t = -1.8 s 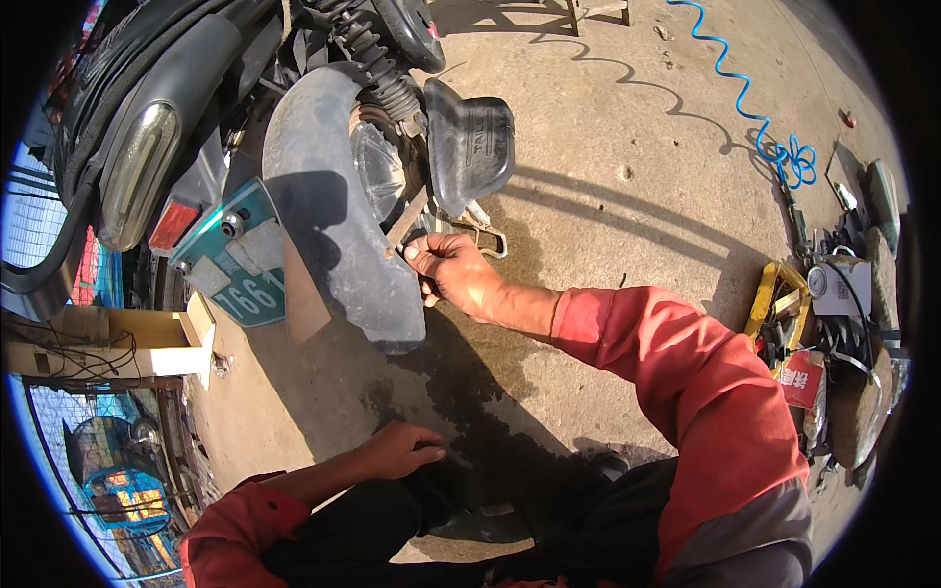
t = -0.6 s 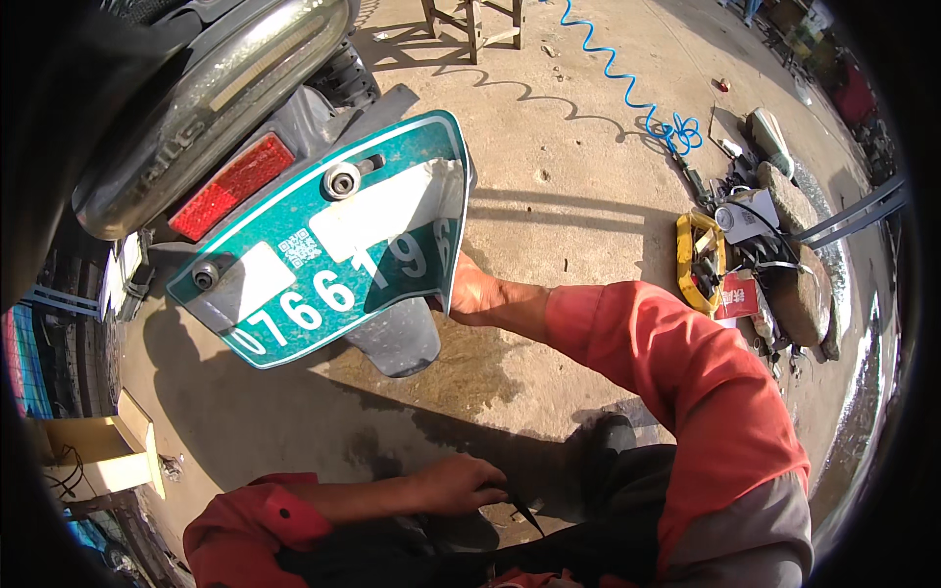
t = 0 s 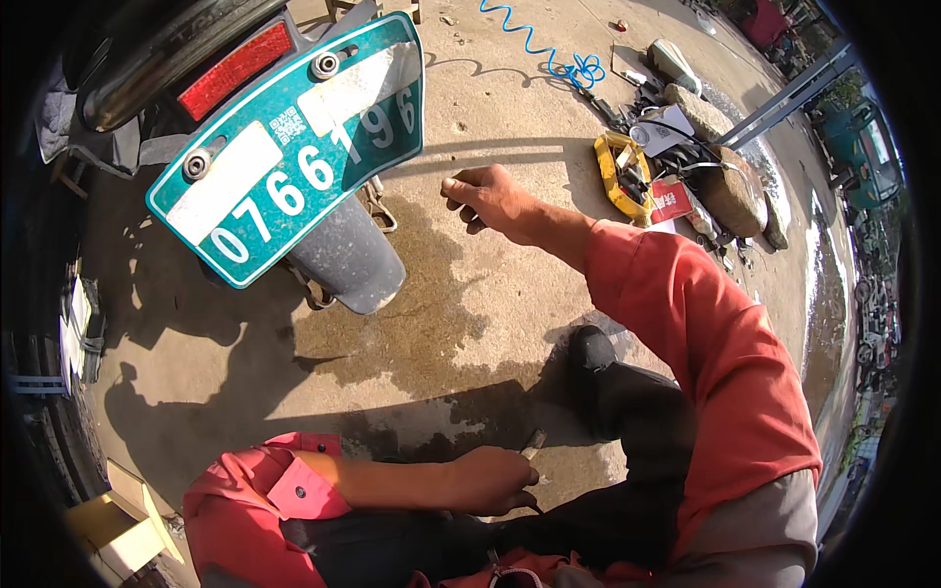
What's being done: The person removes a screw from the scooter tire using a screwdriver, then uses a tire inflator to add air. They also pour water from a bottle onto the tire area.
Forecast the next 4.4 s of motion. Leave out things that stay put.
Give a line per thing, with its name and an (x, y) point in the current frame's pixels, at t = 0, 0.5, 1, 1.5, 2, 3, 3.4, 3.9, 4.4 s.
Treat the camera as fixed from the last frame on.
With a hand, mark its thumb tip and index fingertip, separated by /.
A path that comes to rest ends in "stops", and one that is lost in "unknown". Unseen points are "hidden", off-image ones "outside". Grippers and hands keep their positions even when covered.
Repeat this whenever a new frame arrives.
clear plastic water bottle with red cap: hidden (704, 304) (704, 304) (697, 296) (656, 227) (507, 279) (495, 294) (498, 297) (474, 337)
left hand: (530, 505)/(519, 490) (538, 558)/(540, 553) (510, 545)/(516, 528) (510, 511)/(508, 493) (518, 410)/(510, 402) (317, 284)/(303, 281) (305, 283)/(298, 277) (298, 287)/(289, 275) (315, 294)/(306, 280)
right hand: (445, 185)/(446, 205) (634, 444)/(632, 437) (665, 407)/(671, 403) (674, 300)/(689, 295) (641, 226)/(642, 220) (507, 291)/(502, 285) (494, 307)/(492, 299) (497, 310)/(494, 305) (470, 336)/(470, 336)

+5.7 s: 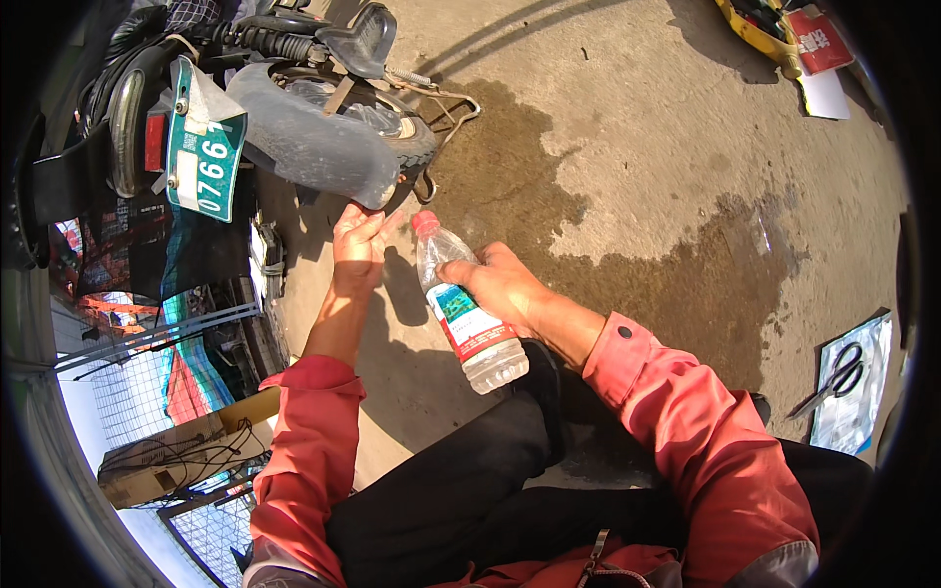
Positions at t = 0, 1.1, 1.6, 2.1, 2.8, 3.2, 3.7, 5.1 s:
right hand: (443, 269)/(465, 272) (451, 272)/(471, 281) (453, 273)/(472, 279) (452, 275)/(471, 281) (447, 281)/(472, 283) (444, 288)/(476, 277) (440, 286)/(467, 284) (464, 290)/(492, 286)

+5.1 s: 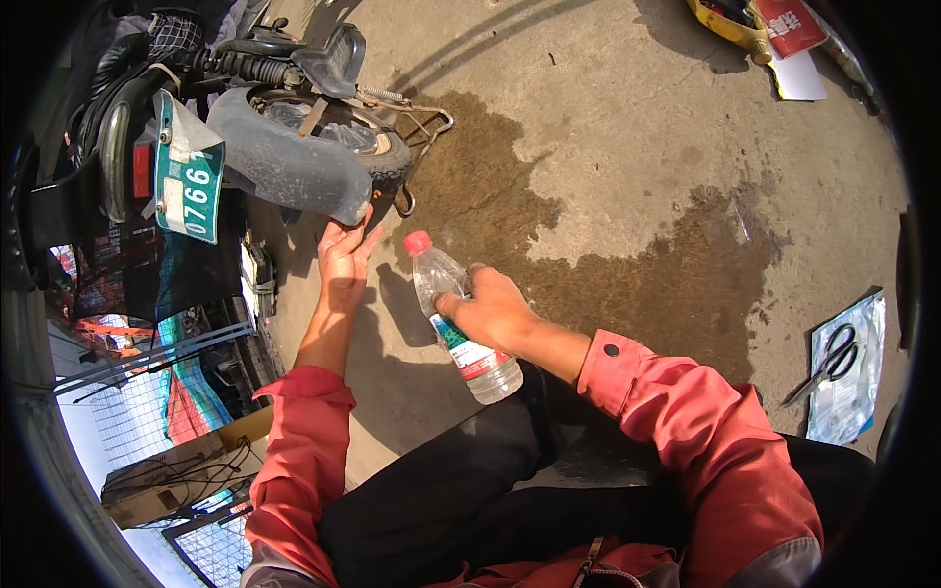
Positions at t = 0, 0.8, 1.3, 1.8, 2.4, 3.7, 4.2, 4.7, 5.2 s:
clear plastic water bottle with red cap: (463, 319) (693, 233) hidden hidden hidden hidden hidden hidden hidden
black-handled scissors: (823, 367) (823, 367) (823, 367) (823, 367) (825, 369) (789, 189) (466, 93) (436, 103) (430, 132)
left hand: (358, 224)/(355, 200) (438, 258)/(443, 245) (471, 263)/(475, 252) (495, 262)/(497, 252) (483, 266)/(486, 255) (471, 245)/(492, 228) (399, 220)/(394, 196) (347, 231)/(357, 208) (312, 239)/(334, 214)
right hand: (442, 299)/(470, 293) (709, 252)/(715, 213) unknown

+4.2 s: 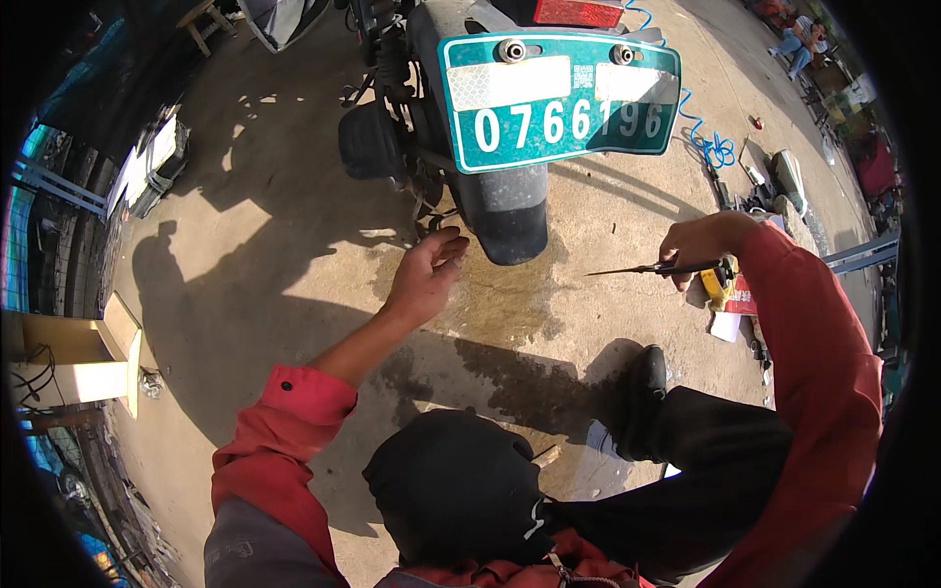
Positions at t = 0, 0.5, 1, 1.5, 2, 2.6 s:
black-handled scissors: (662, 269) (594, 226) (556, 229) (505, 251) (498, 254) (488, 258)
left hand: (457, 263)/(459, 236) (432, 244)/(442, 227) (394, 223)/(426, 216) (377, 236)/(392, 228) (376, 245)/(389, 234) unknown
right hand: (681, 292)/(677, 279) (581, 251)/(598, 238) (541, 254)/(562, 240) (510, 266)/(507, 267) (505, 267)/(501, 272) (500, 272)/(491, 272)

